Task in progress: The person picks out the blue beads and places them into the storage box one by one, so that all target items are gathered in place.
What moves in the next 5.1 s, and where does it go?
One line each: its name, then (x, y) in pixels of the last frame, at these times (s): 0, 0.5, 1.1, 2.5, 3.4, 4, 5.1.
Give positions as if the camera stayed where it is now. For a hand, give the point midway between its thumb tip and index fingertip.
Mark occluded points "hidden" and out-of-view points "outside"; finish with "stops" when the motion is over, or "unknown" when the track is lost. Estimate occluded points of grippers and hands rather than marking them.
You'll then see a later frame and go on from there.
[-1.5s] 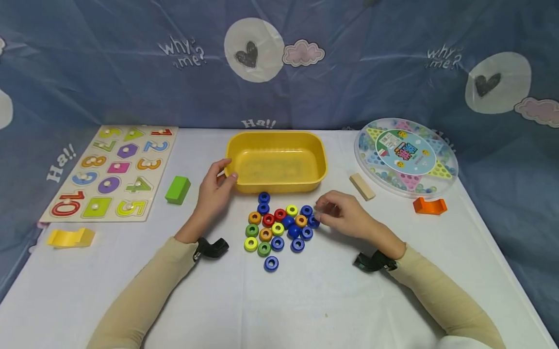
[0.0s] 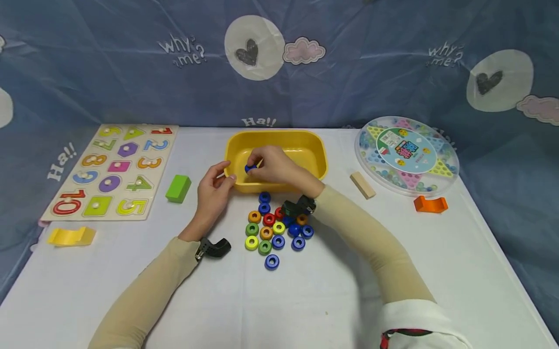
blue bead: (251, 168) (239, 177) stops
blue bead: (306, 209) (306, 209) (306, 209) (305, 208) (262, 167) (244, 171) (242, 170)
right hand: (243, 172) (235, 177) (286, 178) (301, 212) (255, 170) (238, 171) (300, 213)

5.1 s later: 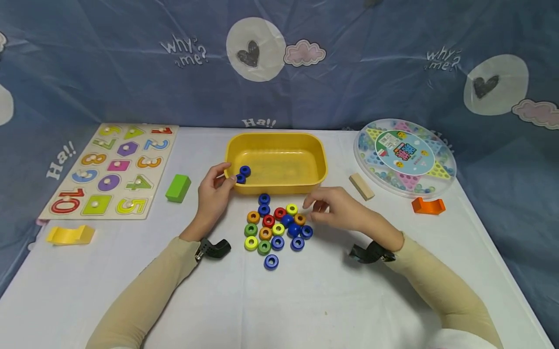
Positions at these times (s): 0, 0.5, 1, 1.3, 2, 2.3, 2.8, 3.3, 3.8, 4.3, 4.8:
blue bead: (307, 232) (307, 232) (307, 232) (310, 219) (266, 165) (253, 171) (249, 174) stops
right hand: (300, 213) (301, 237) (302, 237) (305, 222) (260, 169) (248, 173) (243, 176) (272, 174) (299, 228) (294, 251) (295, 248)

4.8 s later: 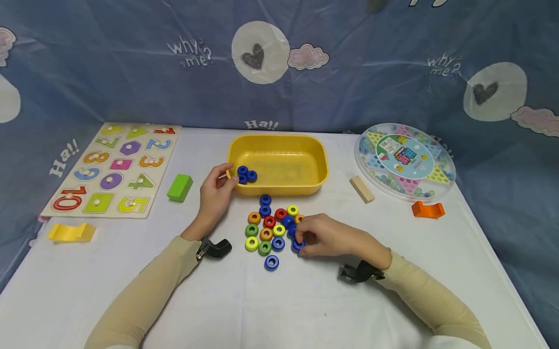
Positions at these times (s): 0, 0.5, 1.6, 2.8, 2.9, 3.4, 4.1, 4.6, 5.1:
blue bead: (299, 246) (277, 170) (257, 169) stops
blue bead: (293, 231) (293, 231) (293, 231) (295, 234) (295, 233) (295, 235) (277, 171) (266, 175) (265, 176)
right hand: (296, 249) (270, 173) (250, 167) (286, 237) (285, 237) (289, 239) (269, 175) (260, 178) (259, 178)

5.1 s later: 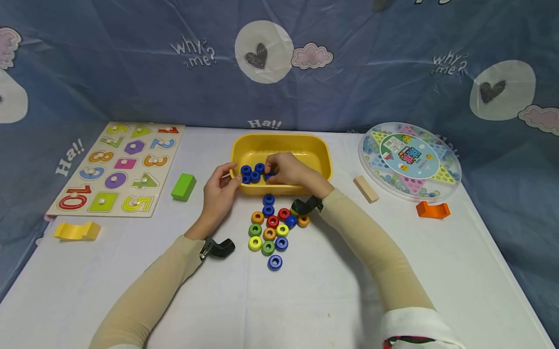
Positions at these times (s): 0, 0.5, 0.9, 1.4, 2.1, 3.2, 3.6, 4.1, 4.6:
blue bead: (291, 222) (291, 222) (291, 222) (290, 223) (288, 175) (278, 171) stops
blue bead: (281, 243) (281, 243) (281, 243) (281, 243) (281, 243) (281, 243) (281, 243) (281, 244) (292, 193)
right hand: (262, 178) (276, 187) (283, 223) (283, 227) (282, 178) (276, 169) (272, 211) (277, 251) (288, 199)

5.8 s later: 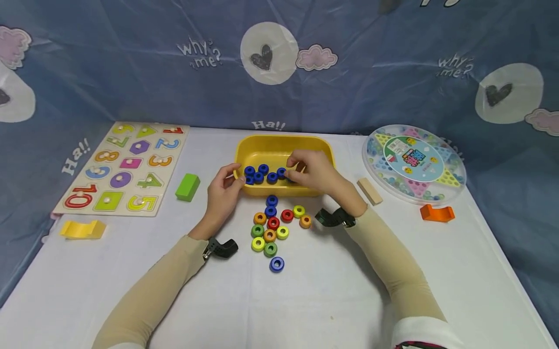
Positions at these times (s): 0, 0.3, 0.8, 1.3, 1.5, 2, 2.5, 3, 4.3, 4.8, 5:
blue bead: (272, 201) (272, 201) (271, 201) (278, 203) (282, 210) (291, 169) (296, 169) stops
blue bead: (271, 211) (271, 211) (271, 211) (271, 211) (271, 211) (271, 211) (271, 211) (271, 211) (298, 167) (302, 174) (300, 175)
right hand: (282, 174) (276, 213) (267, 211) (273, 212) (275, 213) (283, 173) (291, 169) (282, 169) (291, 168) (297, 175) (296, 175)

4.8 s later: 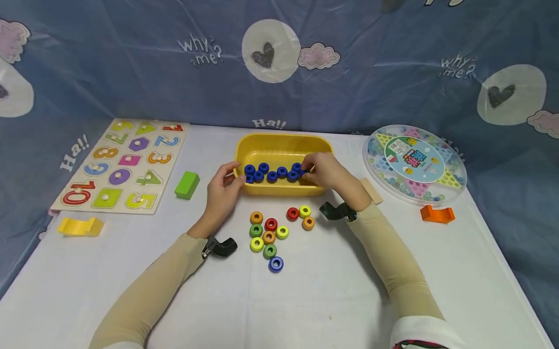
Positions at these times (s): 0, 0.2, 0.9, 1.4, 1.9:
blue bead: (276, 264) (276, 264) (273, 264) (274, 264) (306, 160)
right hand: (297, 174) (296, 174) (270, 266) (275, 261) (299, 163)

